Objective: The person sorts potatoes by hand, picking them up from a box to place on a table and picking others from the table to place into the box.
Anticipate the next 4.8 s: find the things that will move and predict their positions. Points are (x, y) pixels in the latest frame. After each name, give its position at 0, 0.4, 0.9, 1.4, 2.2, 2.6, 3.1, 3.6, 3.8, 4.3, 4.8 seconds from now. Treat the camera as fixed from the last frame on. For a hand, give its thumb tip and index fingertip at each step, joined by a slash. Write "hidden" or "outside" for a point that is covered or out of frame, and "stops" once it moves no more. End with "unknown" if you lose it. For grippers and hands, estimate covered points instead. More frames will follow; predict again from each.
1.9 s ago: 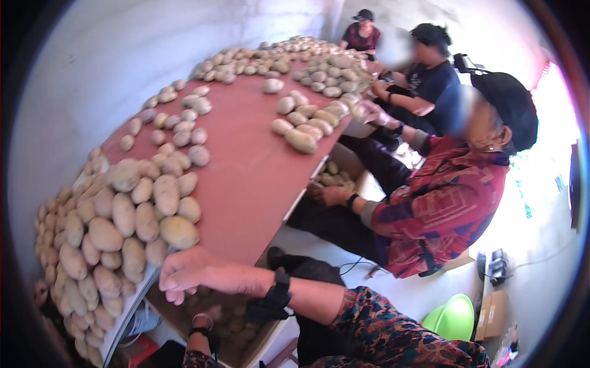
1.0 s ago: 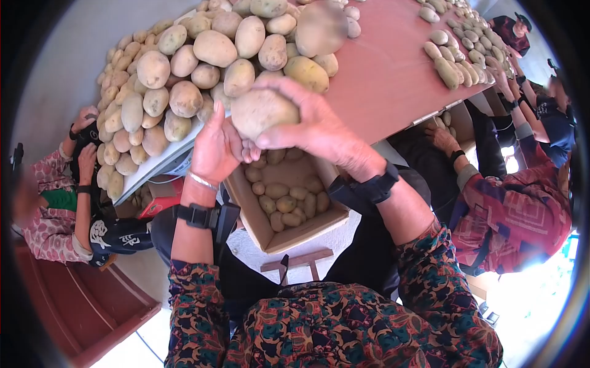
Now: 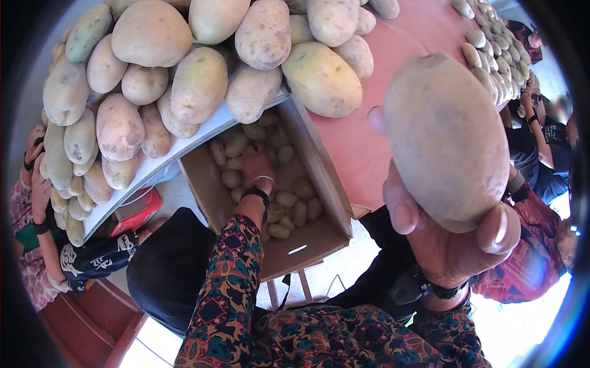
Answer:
large oblong tan potato: (446, 140) (376, 157) (388, 127) (350, 64) outside outside outside stops
smooth pale oval potato: hidden hidden (287, 209) (236, 215) (166, 154) (163, 148) (227, 128) outside (309, 6) (314, 8) (314, 8)
left hand: (265, 161)/(261, 149) (354, 150)/(353, 136) (283, 193)/(294, 196) (201, 192)/(293, 207) (107, 154)/(149, 125) (101, 154)/(142, 120) (77, 199)/(207, 91) (90, 150)/(160, 101) (93, 145)/(151, 102) (51, 175)/(102, 114) (32, 206)/(59, 138)
right hand: (497, 228)/(428, 101) (502, 243)/(430, 88) (532, 198)/(463, 102) (473, 74)/(373, 31) outside unknown

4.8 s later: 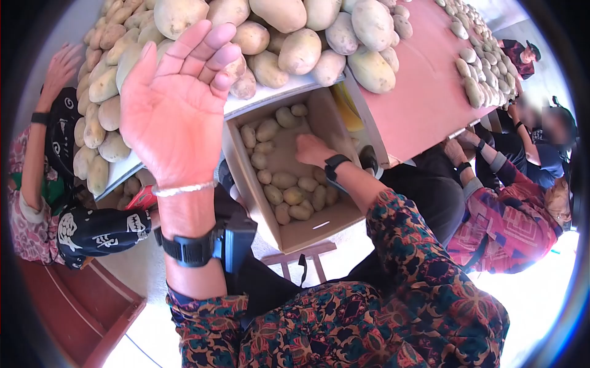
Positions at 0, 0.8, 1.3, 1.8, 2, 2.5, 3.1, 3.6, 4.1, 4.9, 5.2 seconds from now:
greyish oval potato: hidden hidden hidden (304, 155) (390, 97) (414, 50) (412, 55) (416, 73) (418, 60) stops
pinkish oval potato: hidden hidden hidden hidden hidden hidden hidden hidden hidden (281, 145) (300, 160)
left hand: (143, 53)/(209, 23) (131, 63)/(201, 27) (143, 49)/(207, 16) (158, 43)/(214, 21) (159, 43)/(215, 21) (169, 40)/(227, 20) (281, 43)/(328, 57) (316, 146)/(309, 135) (249, 145)/(247, 148) (286, 149)/(272, 145) (308, 162)/(298, 156)
right hand: (301, 152)/(302, 149) (270, 147)/(269, 128) (283, 169)/(285, 163) (318, 181)/(308, 135) (392, 122)/(394, 81) (409, 67)/(423, 50) (401, 69)/(410, 60) (430, 55)/(449, 52) (479, 76)/(488, 71) (460, 67)/(456, 57) (459, 75)/(455, 62)

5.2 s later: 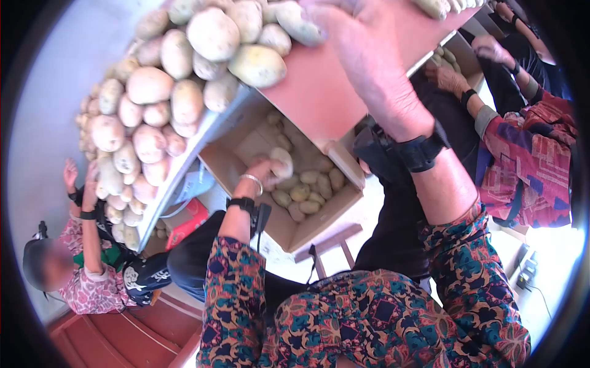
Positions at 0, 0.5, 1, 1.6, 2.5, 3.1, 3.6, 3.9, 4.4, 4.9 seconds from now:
pinkish oval potato: (280, 164) (249, 158) (293, 53) (275, 24) hidden hidden (274, 20) stops
oblong beige potato: hidden hidden hidden hidden hidden (296, 182) (278, 172) (241, 108) (204, 67) (124, 52)
left hand: (284, 164)/(280, 160) (246, 170)/(248, 142) (305, 111)/(282, 74) (269, 175)/(269, 171) (287, 189)/(285, 183) (295, 180)/(291, 178) (250, 173)/(285, 154) (228, 123)/(227, 87) (191, 120)/(183, 88) (154, 142)/(155, 127)
right hand: (310, 11)/outside (279, 34)/(282, 32) (284, 64)/(287, 52) (278, 19)/(284, 2) (292, 5)/outside outside (314, 3)/outside (254, 59)/(256, 44) (201, 94)/(216, 33) (145, 61)/(134, 39)

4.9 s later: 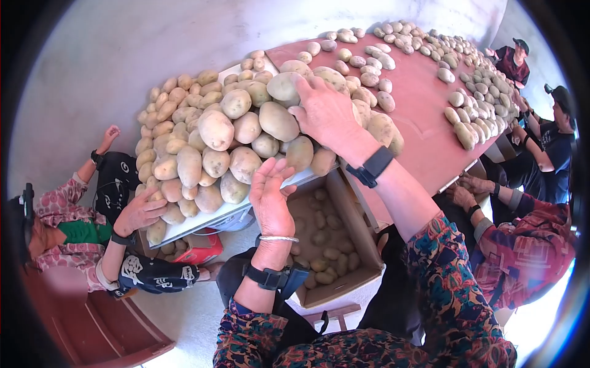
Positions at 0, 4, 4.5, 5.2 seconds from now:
long scabby potato: hidden (327, 249) (308, 220) (332, 203)
left hand: (276, 171)/(272, 159) (329, 252)/(325, 243) (299, 209)/(317, 203) (330, 199)/(330, 187)
right hand: (299, 109)/(300, 86) (405, 156)/(398, 151) (344, 213)/(344, 195) (338, 224)/(336, 189)

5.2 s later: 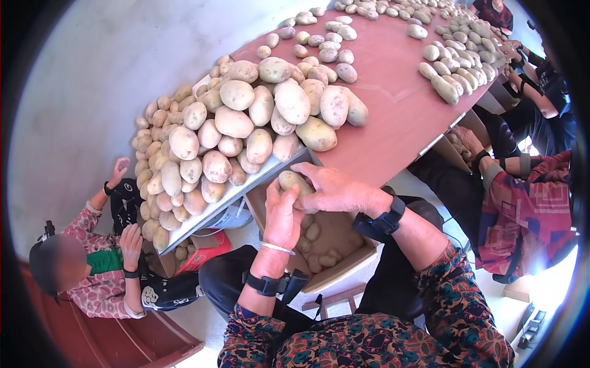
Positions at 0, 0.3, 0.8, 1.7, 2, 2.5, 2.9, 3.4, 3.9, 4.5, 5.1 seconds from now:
long scabby potato: (295, 187) (314, 172) (333, 174) (345, 167) (346, 159) (349, 155) (345, 142) (315, 145) (326, 98) (310, 69) hidden
small knobbly pale potato: hidden hidden hidden hidden hidden hidden hidden (285, 201) (221, 178) (218, 172) (263, 184)
round tan potato: hidden hidden hidden hidden hidden hidden hidden (290, 179) (215, 164) (210, 158) (279, 149)
left hand: (292, 184)/(294, 171) (288, 193)/(291, 186) (314, 249)/(315, 246) (331, 264)/(327, 259) (349, 247)/(349, 236) (348, 243)/(352, 239) (336, 248)/(340, 240) (297, 216)/(296, 192) (231, 178)/(224, 160) (234, 172)/(221, 157) (284, 194)/(273, 165)
right hand: (300, 207)/(298, 172) (321, 180)/(310, 170) (332, 141)/(310, 147) (342, 139)/(326, 146) (346, 132)/(331, 140) (349, 136)/(336, 145) (360, 120)/(333, 131) (329, 117)/(303, 129) (331, 81)/(329, 78) (307, 68)/(316, 62) (273, 150)/(282, 148)

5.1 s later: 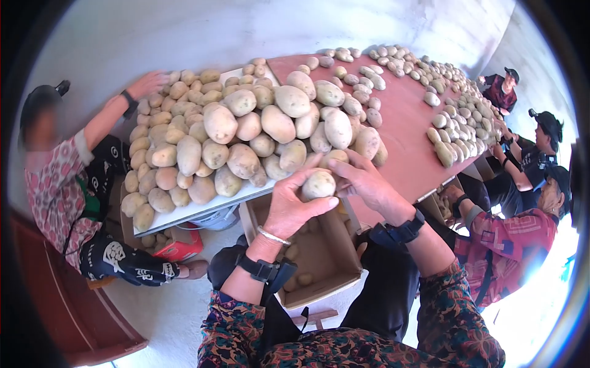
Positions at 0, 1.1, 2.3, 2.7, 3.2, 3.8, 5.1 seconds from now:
small knobbly pale potato: (318, 186) (239, 157) (387, 181) (389, 178) (392, 182) stops
round tan potato: (335, 161) (361, 172) (427, 168) (419, 169) (354, 187) (334, 186) (316, 222)
left hand: (333, 199)/(327, 172) (235, 157)/(232, 143) (378, 188)/(381, 176) (375, 189)/(383, 179) (352, 204)/(341, 180) (333, 194)/(323, 174) (325, 213)/(321, 213)
right hand: (332, 160)/(327, 162) (379, 155)/(352, 156) (445, 162)/(427, 159) (439, 157)/(417, 150) (371, 178)/(354, 165) (354, 182)/(343, 171) (330, 209)/(328, 217)

